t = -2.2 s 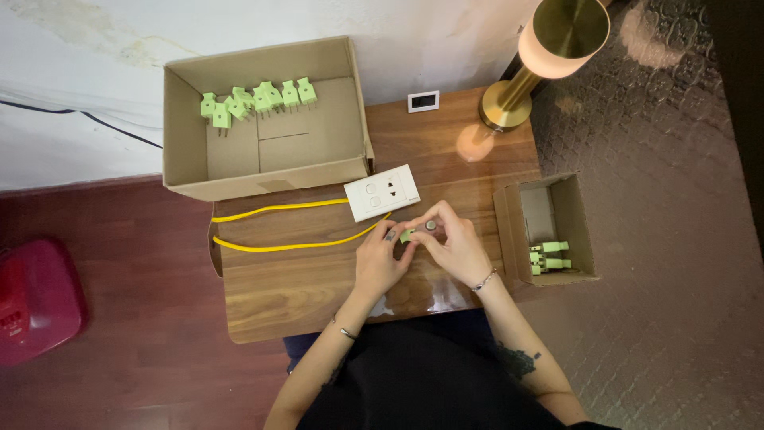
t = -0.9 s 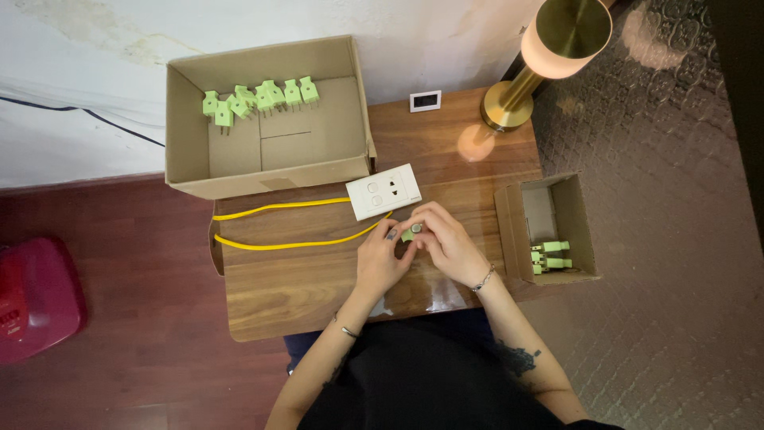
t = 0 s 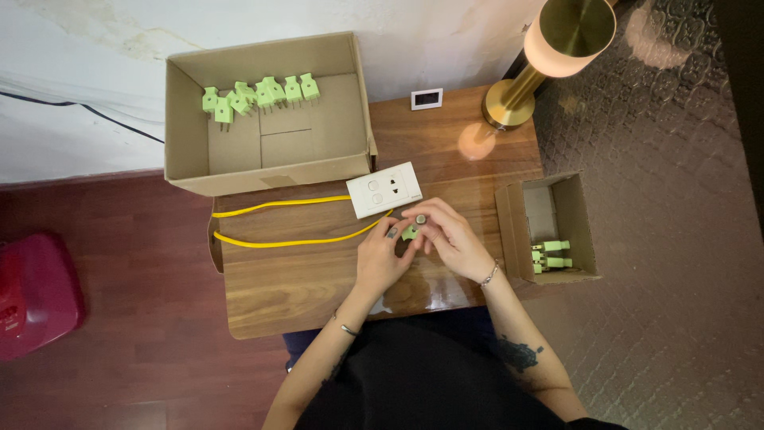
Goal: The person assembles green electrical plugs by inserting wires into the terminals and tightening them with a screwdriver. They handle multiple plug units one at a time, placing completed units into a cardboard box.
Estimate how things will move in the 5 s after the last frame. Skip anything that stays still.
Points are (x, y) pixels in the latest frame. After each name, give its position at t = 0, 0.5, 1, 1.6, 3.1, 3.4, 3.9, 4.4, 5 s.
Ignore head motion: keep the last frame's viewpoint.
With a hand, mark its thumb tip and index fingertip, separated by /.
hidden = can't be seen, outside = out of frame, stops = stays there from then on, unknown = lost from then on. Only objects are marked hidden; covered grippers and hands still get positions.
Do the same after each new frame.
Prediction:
right hand: (423, 222)/(404, 214) (407, 236)/(414, 223) (408, 240)/(407, 210) (419, 228)/(405, 221) (414, 236)/(411, 227) (420, 229)/(410, 205) (408, 239)/(413, 225) (410, 240)/(410, 208) (421, 227)/(406, 217)

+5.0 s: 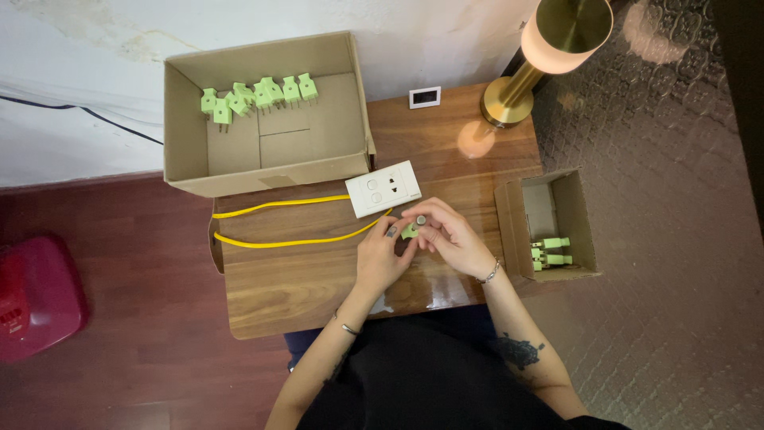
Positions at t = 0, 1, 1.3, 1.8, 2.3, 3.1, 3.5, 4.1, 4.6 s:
clear tester screwdriver: (419, 222) (419, 226) (416, 230) (421, 219) (416, 225) (422, 232) (415, 225) (426, 228) (457, 204)
right hand: (420, 225)/(405, 216) (407, 243)/(408, 216) (407, 238)/(409, 226) (408, 238)/(409, 207) (413, 228)/(402, 222) (407, 242)/(412, 230) (410, 238)/(404, 213) (415, 233)/(416, 222) (454, 215)/(457, 218)

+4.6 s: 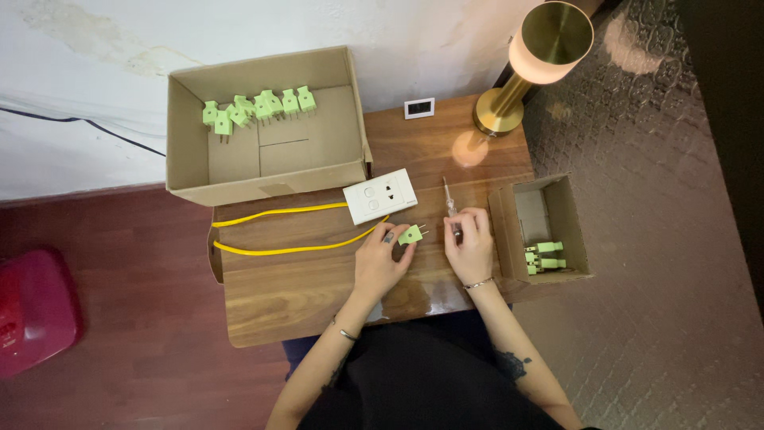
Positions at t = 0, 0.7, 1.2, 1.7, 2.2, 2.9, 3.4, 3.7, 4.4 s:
right hand: (448, 220)/(451, 222) (434, 237)/(423, 229) (430, 236)/(420, 223) (417, 246)/(414, 228) (424, 237)/(418, 222) (425, 239)/(418, 228) (417, 250)/(414, 234) stops

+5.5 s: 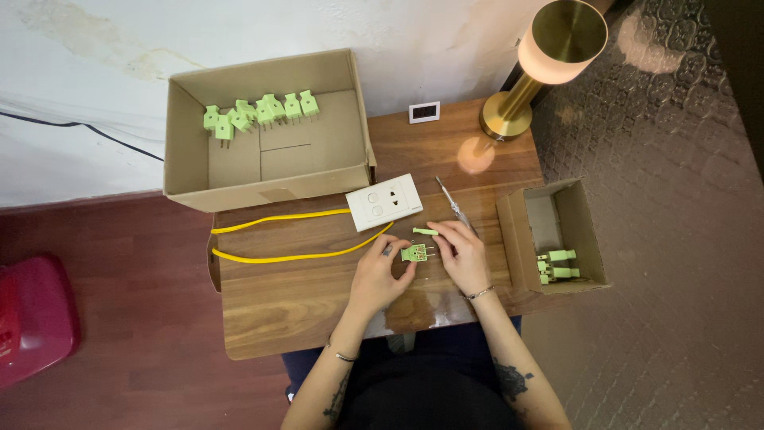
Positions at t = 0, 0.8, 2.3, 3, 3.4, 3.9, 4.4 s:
right hand: (435, 236)/(427, 226) (438, 234)/(432, 229) (438, 246)/(435, 245) (446, 241)/(443, 239) (433, 254)/(430, 250) (433, 259)/(433, 256) (442, 249)/(441, 249)

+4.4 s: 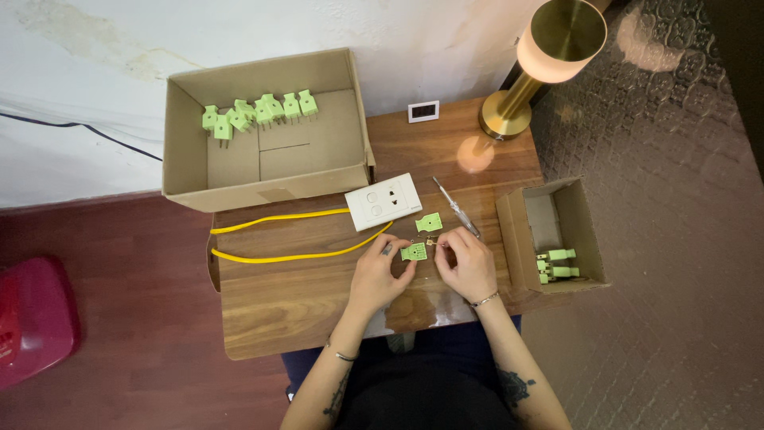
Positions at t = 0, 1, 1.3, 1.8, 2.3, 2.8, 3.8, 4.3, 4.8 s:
left hand: (413, 265)/(409, 248) (413, 265)/(411, 247) (412, 264)/(411, 244) (378, 247)/(381, 231) (388, 246)/(387, 240) (395, 260)/(397, 259) (390, 255)/(397, 255) (390, 255)/(397, 258) (397, 256)/(397, 257)
right hand: (441, 248)/(440, 248) (427, 257)/(426, 243) stops

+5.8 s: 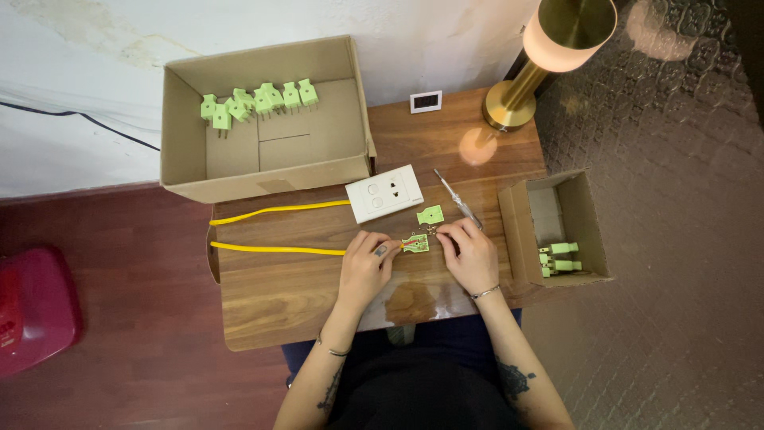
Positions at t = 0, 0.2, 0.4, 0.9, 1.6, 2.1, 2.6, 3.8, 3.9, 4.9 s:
metal plug prong: (433, 231) (433, 234) (433, 239) (427, 246) (426, 246) (431, 244) (431, 244) (431, 244) (431, 244) hidden
right hand: (440, 236)/(438, 234) (439, 238)/(440, 236) (439, 239)/(438, 239) (432, 245)/(432, 246) (431, 251)/(428, 248) (443, 233)/(440, 229) (442, 233)/(440, 232) (438, 239)/(429, 239) (435, 238)/(429, 237) (427, 244)/(427, 241)

